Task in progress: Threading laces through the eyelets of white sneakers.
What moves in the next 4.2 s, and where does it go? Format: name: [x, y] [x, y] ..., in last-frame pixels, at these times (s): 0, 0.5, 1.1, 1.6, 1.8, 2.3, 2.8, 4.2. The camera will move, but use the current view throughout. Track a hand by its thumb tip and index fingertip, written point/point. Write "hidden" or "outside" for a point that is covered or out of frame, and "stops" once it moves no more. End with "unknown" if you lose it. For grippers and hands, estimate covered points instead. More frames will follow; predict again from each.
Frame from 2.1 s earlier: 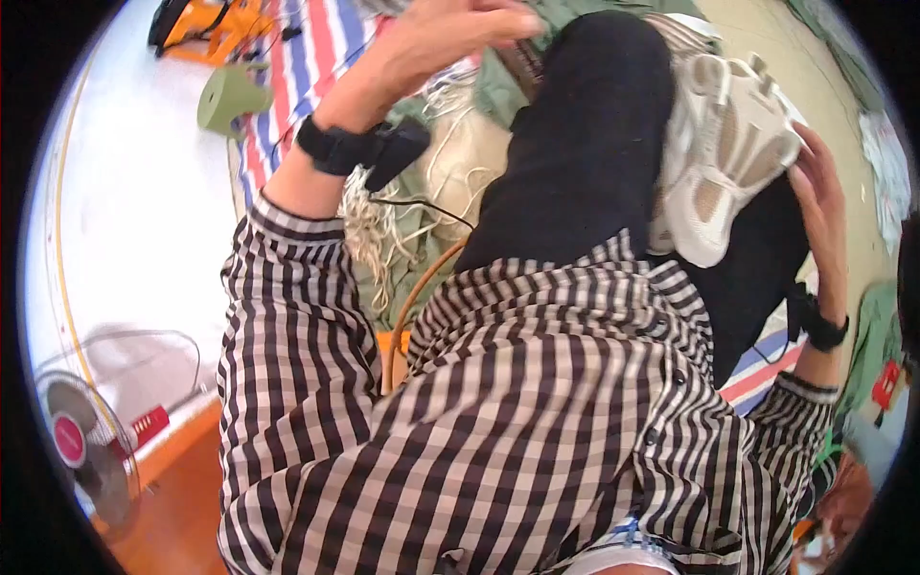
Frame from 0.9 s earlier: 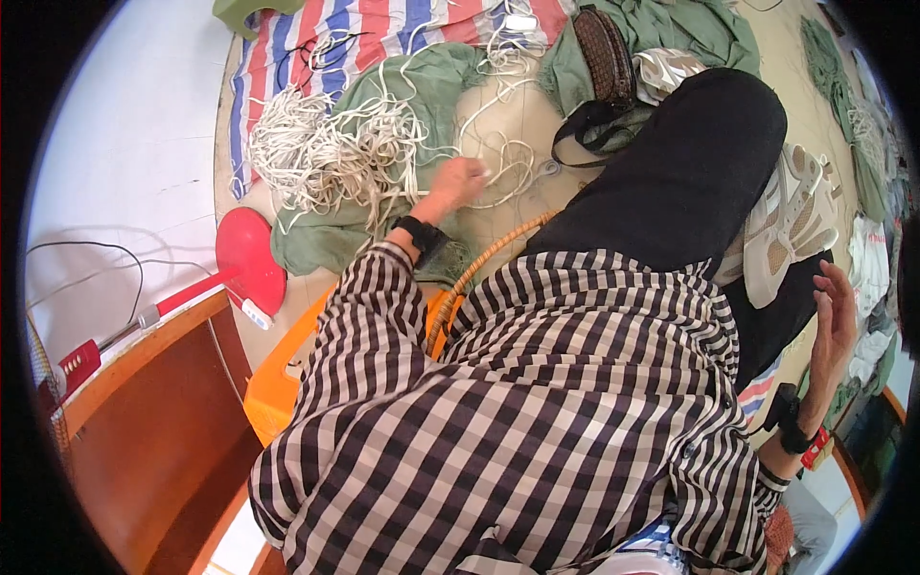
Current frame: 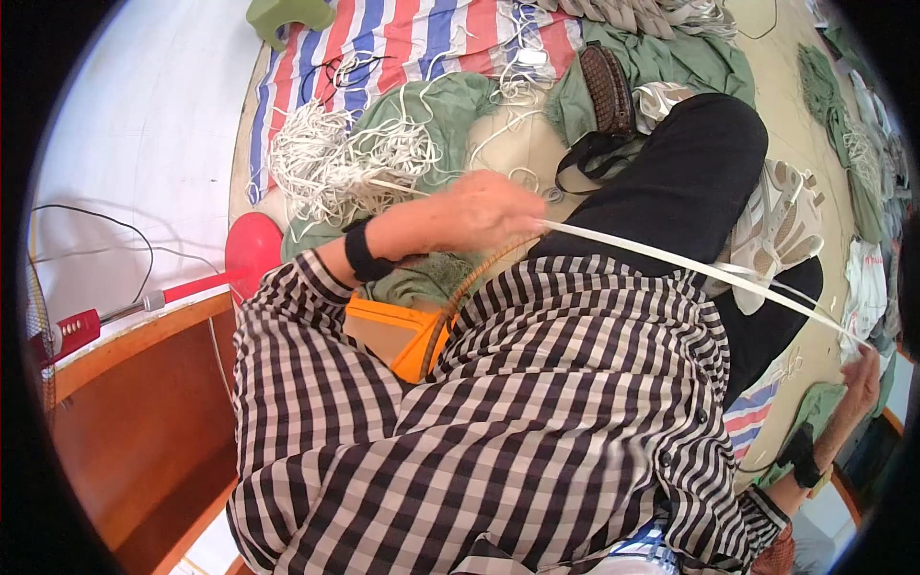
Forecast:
flat white shoelace: [676, 260] [651, 208] [648, 220] [745, 342] [769, 360] [774, 368] [764, 364] [719, 318]
white and beige sneaker upper: [773, 234] [773, 234] [773, 234] [773, 234] [773, 234] [773, 234] [773, 234] [752, 224]
left hand: [544, 237]/[525, 232] [356, 60]/[357, 65] [292, 25]/[296, 32] [764, 270]/[794, 264] [778, 346]/[792, 343] [766, 322]/[754, 332] [737, 272]/[724, 275] [762, 220]/[787, 171]
right hand: [866, 358]/[861, 345] [838, 469]/[846, 469] [798, 442]/[808, 435] [804, 373]/[813, 358] [785, 372]/[807, 345] [803, 353]/[805, 339] [806, 401]/[807, 388] [776, 262]/[776, 262]

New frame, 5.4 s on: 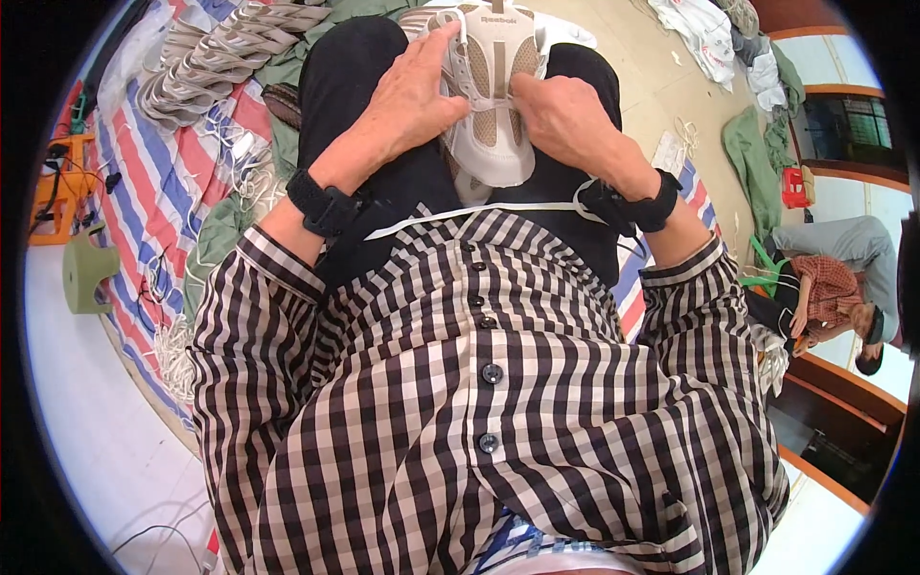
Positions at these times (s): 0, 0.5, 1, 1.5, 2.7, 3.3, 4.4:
flat white shoelace: [525, 207] [525, 208] [519, 209] [514, 208] [539, 101] [502, 98] [496, 96]
left hand: [458, 101]/[455, 23] [457, 96]/[453, 28] [463, 99]/[468, 88] [476, 92]/[467, 90] [90, 284]/[86, 291] [391, 138]/[422, 91] [161, 220]/[161, 213]
right hand: [521, 99]/[527, 99] [524, 93]/[533, 92] [506, 93]/[507, 83] [510, 108]/[507, 97] [856, 236]/[853, 217] [566, 130]/[566, 102] [761, 245]/[763, 233]

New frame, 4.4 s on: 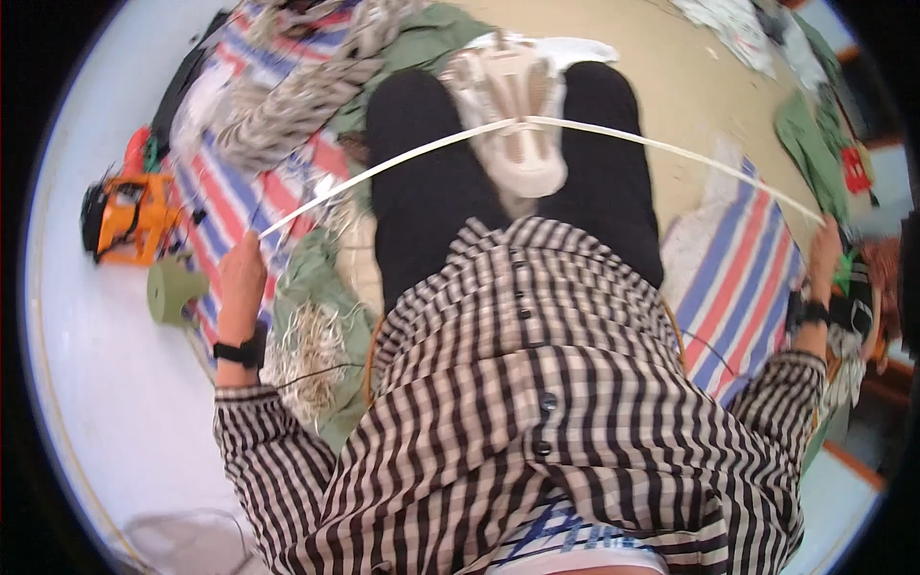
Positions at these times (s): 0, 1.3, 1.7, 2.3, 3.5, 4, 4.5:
left hand: [252, 249]/[253, 244] [209, 422]/[216, 424] [198, 433]/[200, 437] [429, 113]/[440, 104] [475, 147]/[479, 144] [485, 143]/[489, 135] [487, 141]/[489, 134]
right hand: [823, 225]/[823, 212] [837, 342]/[841, 341] [853, 303]/[853, 297] [603, 97]/[598, 91] [546, 133]/[541, 122] [552, 129]/[544, 116] [557, 127]/[550, 117]

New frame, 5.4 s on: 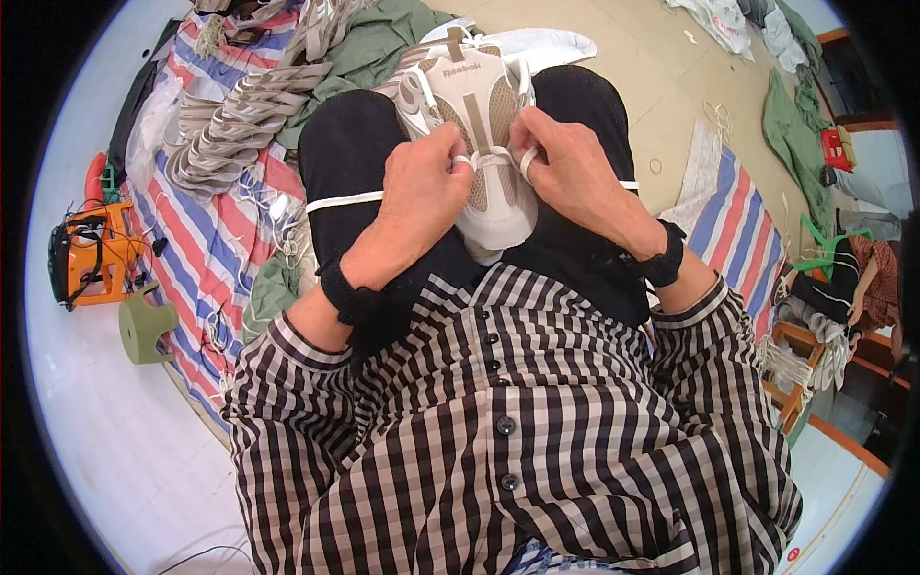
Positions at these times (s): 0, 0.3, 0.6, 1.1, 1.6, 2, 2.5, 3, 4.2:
flat white shoelace: [490, 154] [488, 155] [488, 157] [458, 187] [422, 188] [420, 176] [432, 157] [449, 182] [468, 175]
white and beige sneaker upper: [480, 141] [473, 144] [466, 144] [460, 144] [413, 125] [418, 114] [413, 106] [428, 151] [433, 136]
left hand: [456, 159]/[452, 154] [449, 174]/[455, 157] [440, 159]/[453, 134] [448, 176]/[457, 149] [405, 169]/[422, 147] [412, 162]/[413, 137] [409, 154]/[410, 134] [425, 191]/[435, 167] [434, 186]/[442, 171]
right hand: [534, 151]/[525, 140] [535, 151]/[528, 142] [528, 154]/[523, 145] [516, 165]/[510, 146] [468, 159]/[463, 141] [451, 142]/[458, 132] [450, 120]/[451, 110] [478, 161]/[474, 144] [491, 166]/[481, 153]

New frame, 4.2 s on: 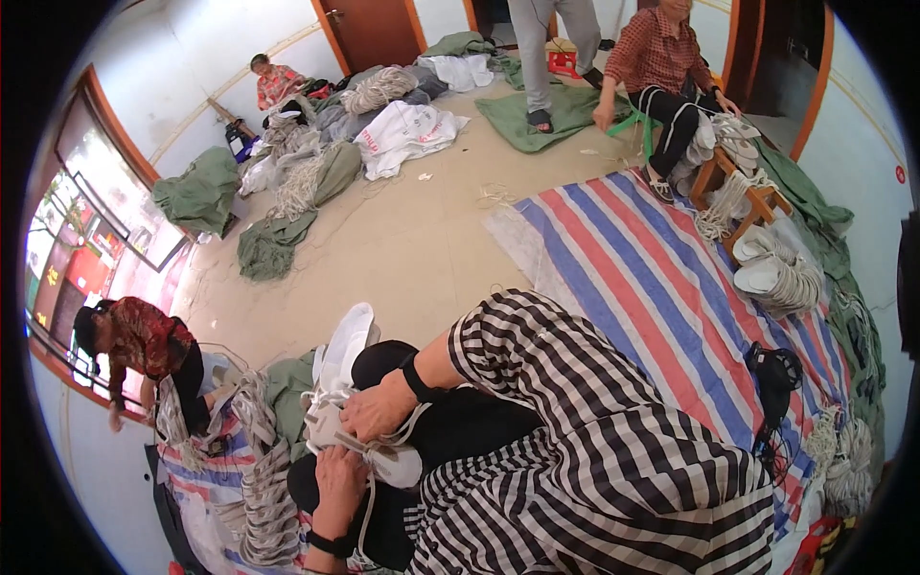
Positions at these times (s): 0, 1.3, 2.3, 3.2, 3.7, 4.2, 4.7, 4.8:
flat white shoelace: [372, 453] [368, 449] [362, 443] [339, 456] [343, 462] [329, 463] stops
white and beige sneaker upper: [359, 440] [354, 437] [351, 433] [337, 436] stops
left hand: [365, 472]/[359, 463] [357, 456]/[352, 451] [350, 452]/[345, 450] [324, 452]/[325, 450] [329, 448]/[330, 445] [298, 471]/[303, 469] [315, 457]/[319, 454] [319, 452]/[323, 450]
right hand: [376, 438]/[367, 437] [363, 426]/[361, 419] [325, 415]/[330, 411] [327, 437]/[328, 432] [328, 443]/[323, 434] [328, 445]/[320, 436] [321, 453]/[317, 439] [312, 453]/[315, 433]

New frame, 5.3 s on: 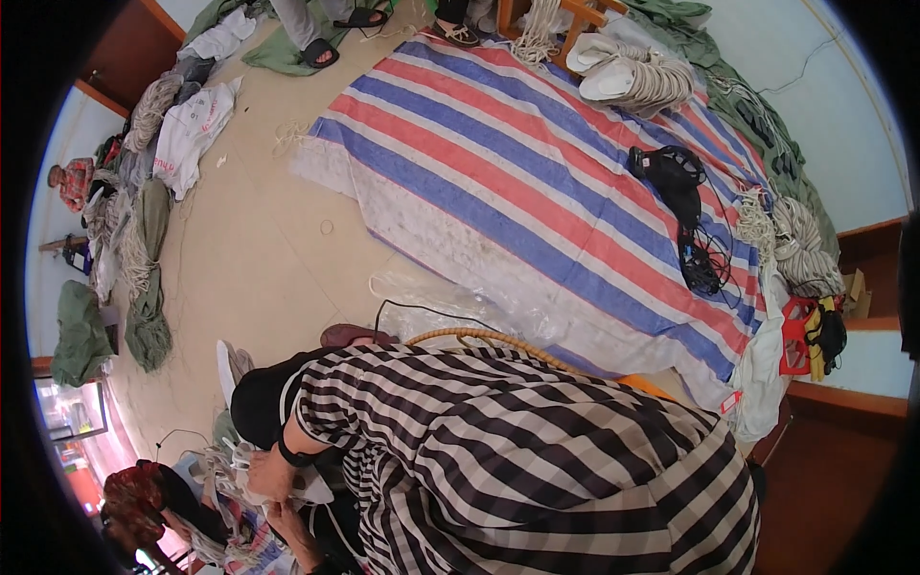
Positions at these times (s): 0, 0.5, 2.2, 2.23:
flat white shoelace: [302, 499] [318, 497] [284, 506] [284, 506]
white and beige sneaker upper: [282, 482] [288, 483] [276, 506] [276, 506]
left hand: [283, 495]/[285, 491] [288, 494]/[295, 496] [205, 501]/[209, 498] [205, 501]/[209, 497]
right hand: [281, 504]/[271, 483] [284, 494]/[280, 485] [207, 498]/[215, 501] [206, 498]/[213, 500]

